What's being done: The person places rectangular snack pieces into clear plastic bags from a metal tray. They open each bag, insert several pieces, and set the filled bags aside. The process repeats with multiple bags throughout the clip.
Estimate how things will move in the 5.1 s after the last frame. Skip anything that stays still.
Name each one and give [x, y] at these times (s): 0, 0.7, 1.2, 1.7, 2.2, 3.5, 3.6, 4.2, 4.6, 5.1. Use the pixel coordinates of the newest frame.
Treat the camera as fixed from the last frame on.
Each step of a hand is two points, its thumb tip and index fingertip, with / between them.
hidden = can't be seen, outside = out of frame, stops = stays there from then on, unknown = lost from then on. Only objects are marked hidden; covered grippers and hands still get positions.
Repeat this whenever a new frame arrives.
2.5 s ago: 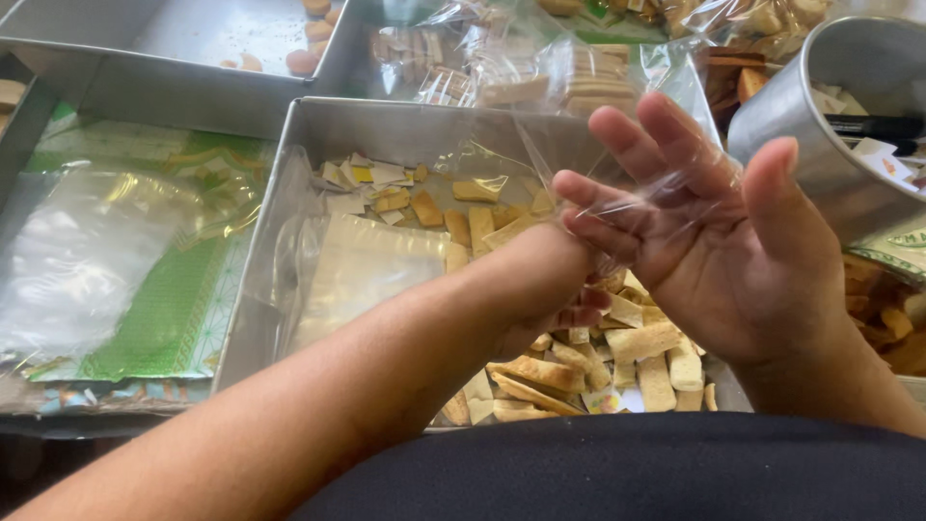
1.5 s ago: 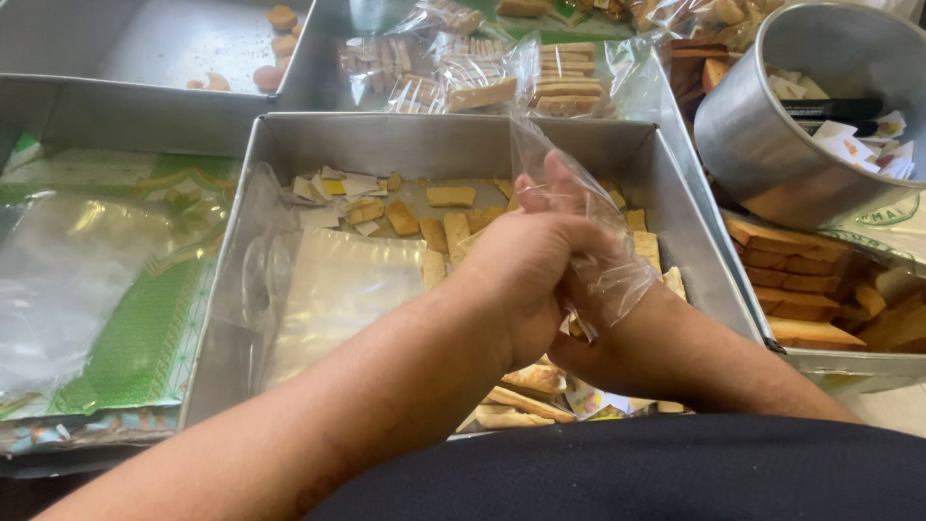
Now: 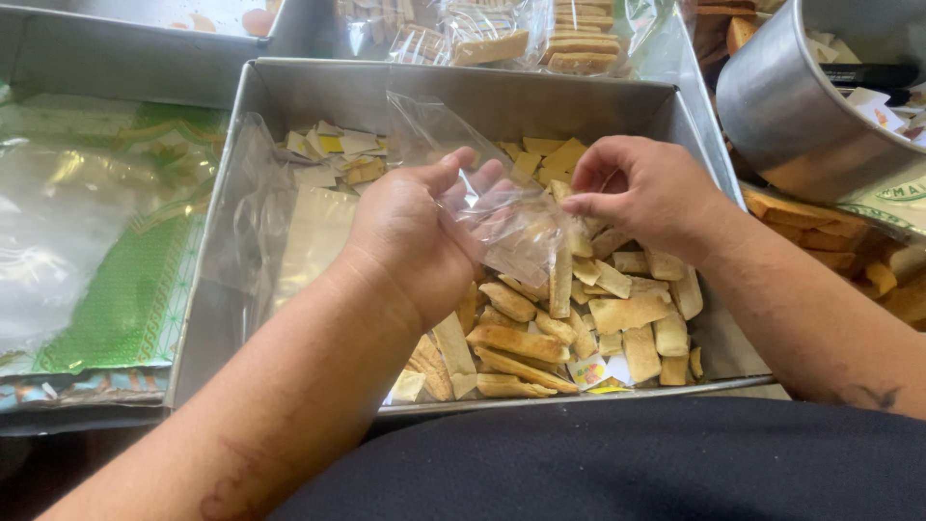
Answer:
clear plastic bag: [477, 188] [479, 187] [479, 191] [481, 192] [482, 192] [492, 201] [488, 189] [484, 186] [495, 185] [515, 142]
stack of rectangular snack pieces: [570, 210] [589, 195] [571, 211] [608, 229] [578, 282] [619, 292] [605, 261] [591, 254] [574, 288] [617, 184]
left hand: [444, 159]/[472, 153] [442, 162]/[475, 151] [440, 162]/[474, 153] [440, 161]/[473, 154] [440, 162]/[475, 153] [461, 171]/[490, 168] [449, 166]/[483, 162] [436, 162]/[475, 157] [437, 156]/[482, 157] [489, 114]/[514, 132]
right hand: [565, 210]/[577, 193] [585, 190]/[577, 180] [582, 216]/[565, 195] [614, 242]/[580, 229] [599, 289]/[554, 264] [636, 308]/[632, 292] [629, 287]/[624, 274] [588, 258]/[580, 245] [581, 310]/[574, 262] [613, 216]/[618, 169]

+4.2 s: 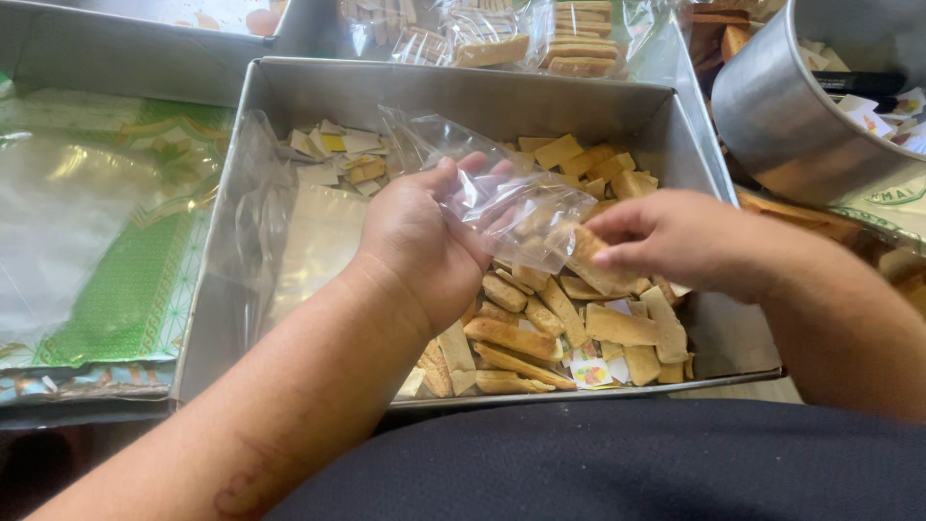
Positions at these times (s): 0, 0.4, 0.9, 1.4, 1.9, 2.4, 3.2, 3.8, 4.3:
clear plastic bag: [489, 188] [500, 187] [521, 145] [480, 147] [571, 164] [600, 180] [626, 213] [617, 184] [617, 208]
stack of rectangular snack pieces: [593, 258] [576, 292] [622, 189] [550, 174] [563, 197] [556, 174] [589, 238] [575, 217] [567, 236]
left hand: [441, 164]/[480, 159] [443, 158]/[487, 160] [495, 117]/[520, 135] [532, 138]/[545, 145] [519, 135]/[545, 150] [600, 145]/[621, 166] [597, 179]/[599, 217] [573, 141]/[578, 178] [566, 156]/[582, 195]
right hand: [591, 262]/[582, 248] [583, 314]/[576, 266] [619, 221]/[624, 174] [553, 221]/[563, 165] [576, 253]/[567, 198] [612, 228]/[609, 160] [673, 214]/[651, 220] [664, 212]/[635, 195] [642, 252]/[615, 212]

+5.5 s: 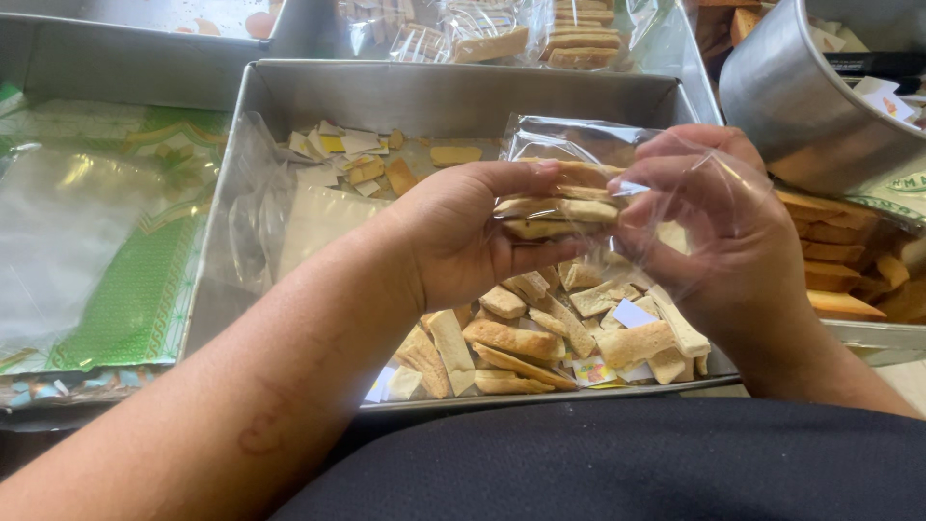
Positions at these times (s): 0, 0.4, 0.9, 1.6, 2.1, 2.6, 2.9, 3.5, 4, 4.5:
clear plastic bag: [622, 188] [622, 193] [625, 184] [564, 211] [630, 167] [640, 190] [640, 210] [609, 230] [641, 208] [573, 171]
stack of rectangular snack pieces: [557, 205] [564, 208] [572, 202] [532, 251] [590, 196] [590, 219] [572, 236] [562, 249] [576, 251] [518, 205]
left hand: [549, 165]/[573, 185] [555, 162]/[570, 183] [568, 150]/[579, 171] [556, 155]/[556, 173] [564, 140]/[577, 173] [587, 173]/[596, 202] [581, 170]/[588, 205] [567, 177]/[577, 204] [592, 187]/[604, 218] [506, 138]/[519, 164]
right hand: [612, 229]/[619, 188] [605, 245]/[619, 203] [609, 246]/[618, 175] [599, 292]/[574, 238] [676, 223]/[650, 162] [647, 242]/[628, 193] [644, 250]/[624, 208] [605, 281]/[579, 212] [670, 250]/[645, 235] [646, 246]/[649, 236]

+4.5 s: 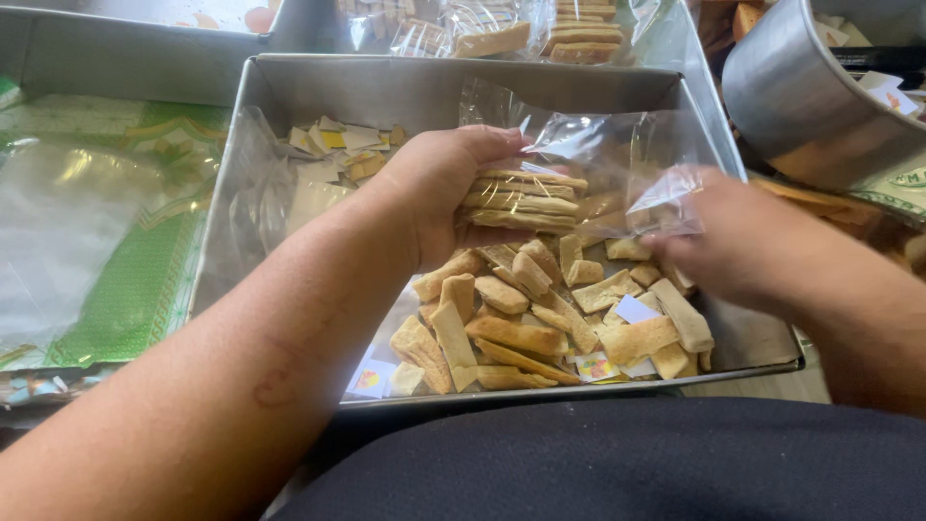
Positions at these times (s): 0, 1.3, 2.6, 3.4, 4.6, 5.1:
clear plastic bag: [579, 166] [628, 175] [567, 165] [546, 140] [582, 168] [556, 153]
stack of rectangular snack pieces: [524, 200] [576, 224] [523, 206] [520, 180] [554, 214] [526, 198]
thin rectangular snack piece: hidden [616, 175] [534, 169] [526, 141] [564, 170] [525, 157]
wide rectangular snack piece: [638, 339] [638, 339] [627, 332] [700, 149] [561, 150] [519, 134]
left hand: [513, 132]/[525, 159] [592, 137]/[602, 166] [527, 130]/[539, 154] [510, 101]/[526, 138] [561, 122]/[577, 163] [508, 99]/[534, 134]
right hand: [650, 242]/[654, 233] [674, 190]/[672, 176] [633, 349]/[628, 330] [737, 133]/[723, 127] [696, 135]/[673, 130] [621, 276]/[630, 240]

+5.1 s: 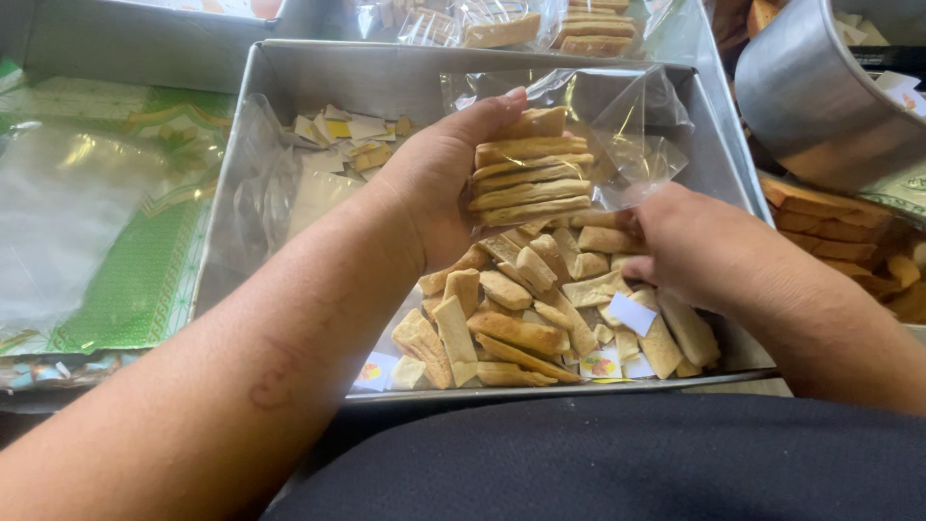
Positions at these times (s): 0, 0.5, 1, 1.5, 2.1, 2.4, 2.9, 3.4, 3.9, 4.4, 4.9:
clear plastic bag: [564, 145] [563, 147] [557, 126] [608, 137] [629, 152] [628, 145] [652, 165] [679, 182] [672, 181] [599, 163] [580, 155]
stack of rectangular snack pieces: [532, 191] [533, 195] [522, 177] [568, 181] [576, 205] [584, 194] [593, 216] [616, 235] [609, 237] [555, 214] [537, 203]
thin rectangular snack piece: [532, 149] [533, 154] [518, 137] [568, 137] [586, 162] [587, 149] [604, 172] [625, 194] [620, 196] [562, 173] [545, 163]
wide rectangular snack piece: [528, 124] [530, 132] [509, 111] [572, 108] [589, 137] [592, 125] [612, 148] [638, 169] [632, 170] [572, 150] [550, 139]
thick rectangular snack piece: hidden [601, 245] [707, 101] [714, 102] [652, 112] [689, 94] [623, 117] [618, 124] [612, 123] [555, 102] [527, 98]
left hand: [517, 89]/[542, 126] [527, 103]/[557, 133] [498, 73]/[535, 109] [552, 69]/[576, 111] [588, 79]/[594, 138] [581, 57]/[591, 123] [617, 107]/[627, 150] [641, 138]/[655, 177] [636, 115]/[651, 168] [581, 97]/[591, 135] [543, 85]/[546, 113]
right hand: [626, 272]/[636, 235] [602, 265]/[626, 243] [739, 108]/[738, 88] [738, 104]/[741, 78] [703, 123]/[703, 96] [721, 107]/[731, 84] [683, 139]/[688, 127] [676, 146]/[694, 133] [664, 151]/[695, 162] [652, 188]/[652, 164] [600, 260]/[613, 224]

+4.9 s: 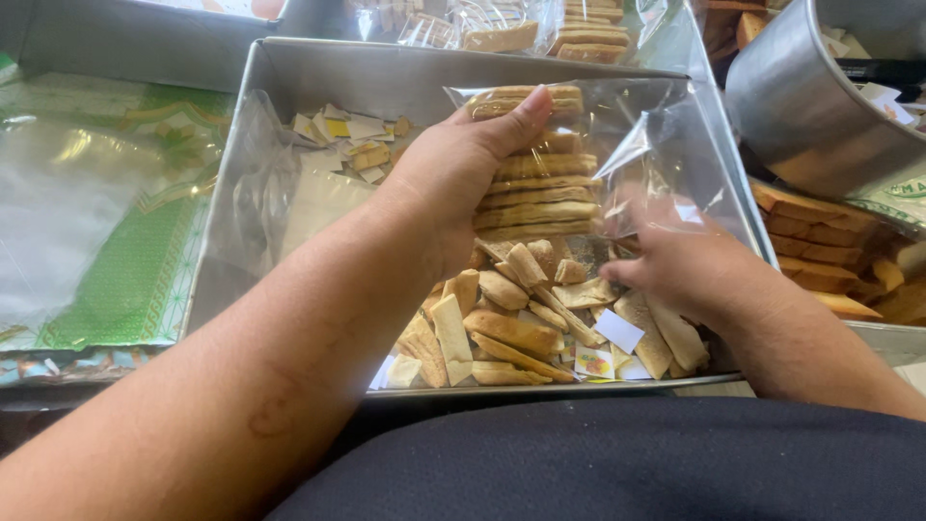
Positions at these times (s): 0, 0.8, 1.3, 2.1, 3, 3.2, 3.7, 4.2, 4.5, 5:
clear plastic bag: [579, 159] [563, 145] [590, 169] [625, 192] [650, 191] [589, 163] [590, 153] [570, 163] [553, 143] [560, 154]
stack of rectangular snack pieces: [535, 207] [529, 196] [553, 222] [558, 240] [601, 234] [547, 202] [545, 201] [535, 192] [520, 176] [525, 184]
thin rectangular snack piece: [544, 166] [531, 154] [562, 182] [578, 204] [607, 200] [554, 168] [551, 164] hidden hidden hidden
wide rectangular snack piece: [550, 143] [531, 130] [566, 155] hidden hidden hidden hidden hidden hidden hidden
thick rectangular snack piece: [527, 101] [508, 93] [547, 112] [583, 124] [598, 132] [539, 109] [537, 93] [520, 116] [503, 98] [514, 109]
long rectangular snack piece: hidden [704, 147] [657, 146] [635, 172] [627, 158] [570, 129] [554, 115] [542, 136] [517, 117] [524, 126]
left hand: [543, 89]/[546, 117] [522, 78]/[534, 113] [572, 101]/[573, 136] [615, 142]/[578, 120] [619, 160]/[620, 182] [575, 132]/[579, 157] [566, 122]/[549, 117] [538, 161]/[459, 84] [525, 139]/[486, 57] [526, 142]/[507, 87]
right hand: [598, 264]/[611, 228] [740, 152]/[729, 126] [686, 181]/[716, 164] [685, 191]/[682, 177] [704, 155]/[703, 156] [702, 176]/[689, 165] [606, 349]/[589, 313] [610, 320]/[604, 310] [636, 254]/[620, 248] [627, 354]/[621, 322]

